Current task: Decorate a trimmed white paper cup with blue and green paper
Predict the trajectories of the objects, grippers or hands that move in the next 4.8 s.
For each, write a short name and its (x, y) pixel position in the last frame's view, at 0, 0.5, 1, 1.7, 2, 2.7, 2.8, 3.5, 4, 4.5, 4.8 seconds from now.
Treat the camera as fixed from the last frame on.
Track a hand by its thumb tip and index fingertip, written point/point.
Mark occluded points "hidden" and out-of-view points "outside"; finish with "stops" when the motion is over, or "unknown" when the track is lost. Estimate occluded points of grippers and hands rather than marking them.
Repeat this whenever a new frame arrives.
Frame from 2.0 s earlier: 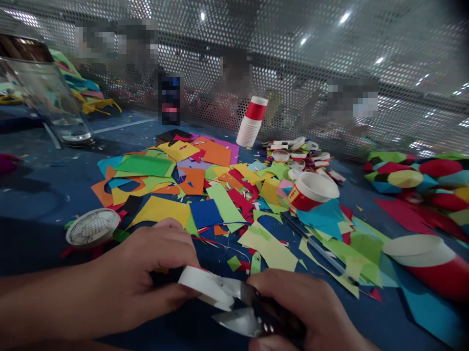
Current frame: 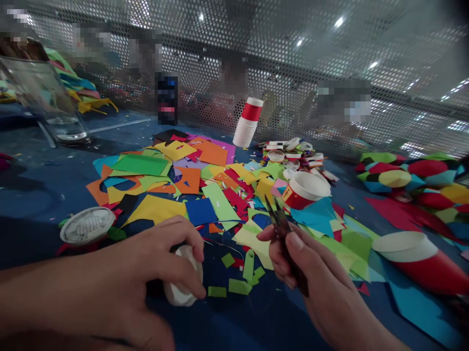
trimmed white paper cup base: (183, 277) (173, 272) (182, 271) (197, 242) (201, 253) (206, 262) (209, 263) (202, 266) (200, 281) (197, 265) (186, 273)
dark-handled scissors: (283, 230) (276, 234) (272, 240) (275, 269) (253, 245) (243, 246) (244, 245) (236, 255) (237, 265) (242, 252) (236, 260)
left hand: outside/(199, 306) (153, 283)/(210, 246) (167, 292)/(212, 216) (187, 261)/(201, 221) (190, 272)/(209, 217) (201, 294)/(214, 210) (203, 291)/(216, 214) (207, 290)/(209, 250) (214, 263)/(210, 260) (208, 257)/(201, 245) (203, 252)/(193, 254)
right hand: (281, 225)/(264, 239) (269, 232)/(263, 254) (258, 239)/(257, 256) (234, 276)/(261, 282) (230, 248)/(231, 252) (212, 275)/(226, 261) (213, 274)/(224, 257) (200, 284)/(222, 267) (200, 291)/(222, 277) (218, 264)/(223, 251) (232, 261)/(231, 252)

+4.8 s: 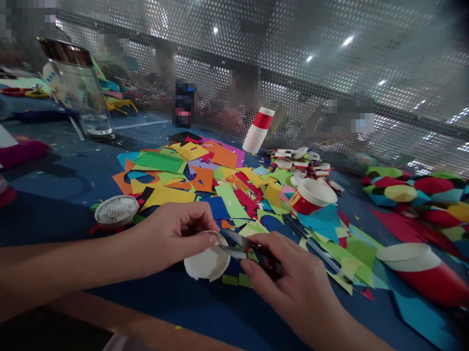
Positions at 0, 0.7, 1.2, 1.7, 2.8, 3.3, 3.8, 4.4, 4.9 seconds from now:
trimmed white paper cup base: (207, 257) (199, 264) (201, 265) (201, 265) (202, 261) (219, 252) (221, 300) (201, 244) (191, 236)
dark-handled scissors: (251, 251) (242, 259) (241, 260) (240, 263) hidden hidden (263, 283) (271, 271) (249, 281)
left hand: (223, 240)/(212, 242) (206, 245)/(202, 252) (202, 248)/(197, 253) (203, 247)/(198, 256) (205, 251)/(199, 260) (219, 278)/(228, 243) (206, 343)/(230, 265) (203, 253)/(229, 234) (197, 226)/(224, 235)
right hand: (248, 250)/(245, 245) (243, 267)/(245, 251) (242, 266)/(247, 252) (240, 271)/(247, 258) unknown

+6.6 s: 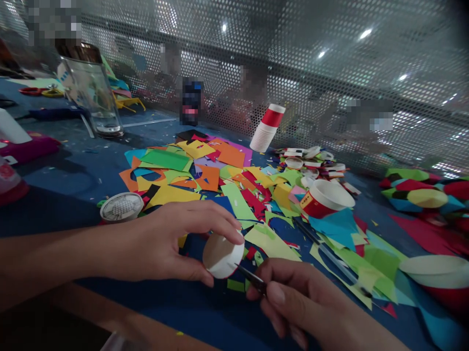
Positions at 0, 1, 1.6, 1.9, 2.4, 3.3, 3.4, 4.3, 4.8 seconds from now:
trimmed white paper cup base: (224, 253) (221, 254) (220, 253) (219, 253) (218, 246) (222, 248) (223, 247) (225, 252) (226, 252)
left hand: (216, 284)/(240, 247) (214, 283)/(236, 252) (209, 268)/(233, 256) (205, 260)/(233, 257) (205, 248)/(232, 250) (217, 277)/(243, 231) (217, 276)/(242, 228) (208, 287)/(240, 230) (213, 284)/(241, 232)
right hand: (252, 276)/(254, 304) (247, 272)/(259, 306) (245, 274)/(262, 308) (237, 281)/(269, 312) (246, 271)/(263, 305) (246, 269)/(250, 283) (244, 262)/(247, 275) (239, 266)/(258, 299) (248, 277)/(256, 303)

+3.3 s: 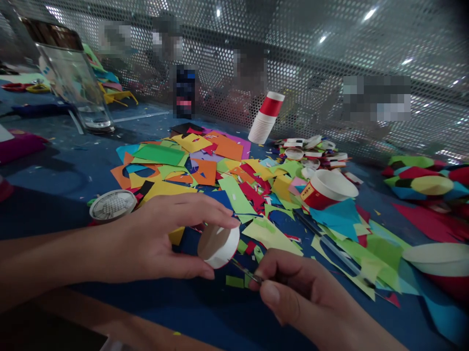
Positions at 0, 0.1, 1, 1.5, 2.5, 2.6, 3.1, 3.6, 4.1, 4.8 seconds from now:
trimmed white paper cup base: (218, 245) (219, 244) (221, 250) (222, 250) (221, 244) (221, 245) (219, 248) (218, 250) (211, 246) (227, 267)
dark-handled scissors: (254, 277) (259, 274) (255, 271) (253, 279) (251, 279) (250, 278) (246, 283) (245, 283) (263, 284) (269, 282)
left hand: (213, 275)/(240, 227) (213, 275)/(239, 223) (204, 287)/(237, 225) (210, 282)/(238, 227) (218, 273)/(239, 234) (217, 273)/(237, 236) (215, 267)/(231, 240) (213, 263)/(228, 236) (228, 281)/(204, 230) (222, 269)/(224, 257)
right hand: (243, 268)/(248, 280) (240, 261)/(246, 272) (237, 263)/(258, 295) (245, 276)/(256, 300) (236, 275)/(264, 302) (234, 280)/(265, 305) (234, 282)/(267, 307) (235, 289)/(265, 307) (230, 305)/(230, 274) (231, 292)/(249, 296)

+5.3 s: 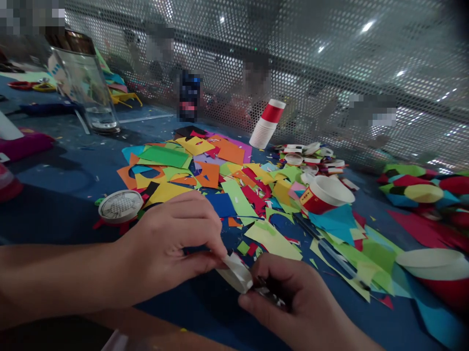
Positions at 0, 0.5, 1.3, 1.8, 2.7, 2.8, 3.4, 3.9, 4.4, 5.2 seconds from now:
trimmed white paper cup base: (234, 272) (240, 271) (234, 245) (235, 256) (236, 267) (237, 267) (237, 267) (234, 262) stops
dark-handled scissors: (269, 292) (277, 278) (275, 262) (271, 279) (265, 284) (265, 284) (266, 283) (275, 280) (297, 235) (291, 242)
left hand: (223, 251)/(221, 262) (224, 260)/(236, 246) (222, 249)/(241, 220) (220, 257)/(228, 244) (217, 258)/(253, 220) (218, 262)/(255, 216) (216, 259)/(250, 211) (218, 267)/(223, 257) (219, 267)/(220, 263) (214, 281)/(242, 216)
right hand: (231, 301)/(259, 303) (236, 296)/(267, 301) (268, 264)/(264, 250) (265, 290)/(256, 256) (260, 296)/(253, 273) unknown

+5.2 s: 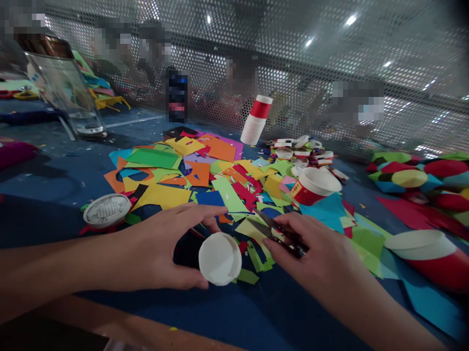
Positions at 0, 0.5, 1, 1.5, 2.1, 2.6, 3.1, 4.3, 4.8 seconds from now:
trimmed white paper cup base: (220, 259) (209, 278) (216, 293) stops
dark-handled scissors: (280, 234) hidden hidden hidden (291, 234) stops
small green paper strip: (255, 258) (255, 258) (253, 254) (249, 250) (217, 274) (200, 281) stops
left hand: (204, 278)/(229, 212) (209, 323)/(216, 254) (194, 333)/(232, 254) (217, 336)/(229, 245) (209, 262)/(200, 273) (195, 258)/(182, 265) (192, 259)/(180, 267) stops
right hand: (270, 235)/(273, 228) (261, 239)/(257, 237) (262, 257)/(257, 256) (260, 255)/(257, 261) (227, 283)/(210, 248) (268, 234)/(261, 229) (256, 278)/(256, 273) unknown

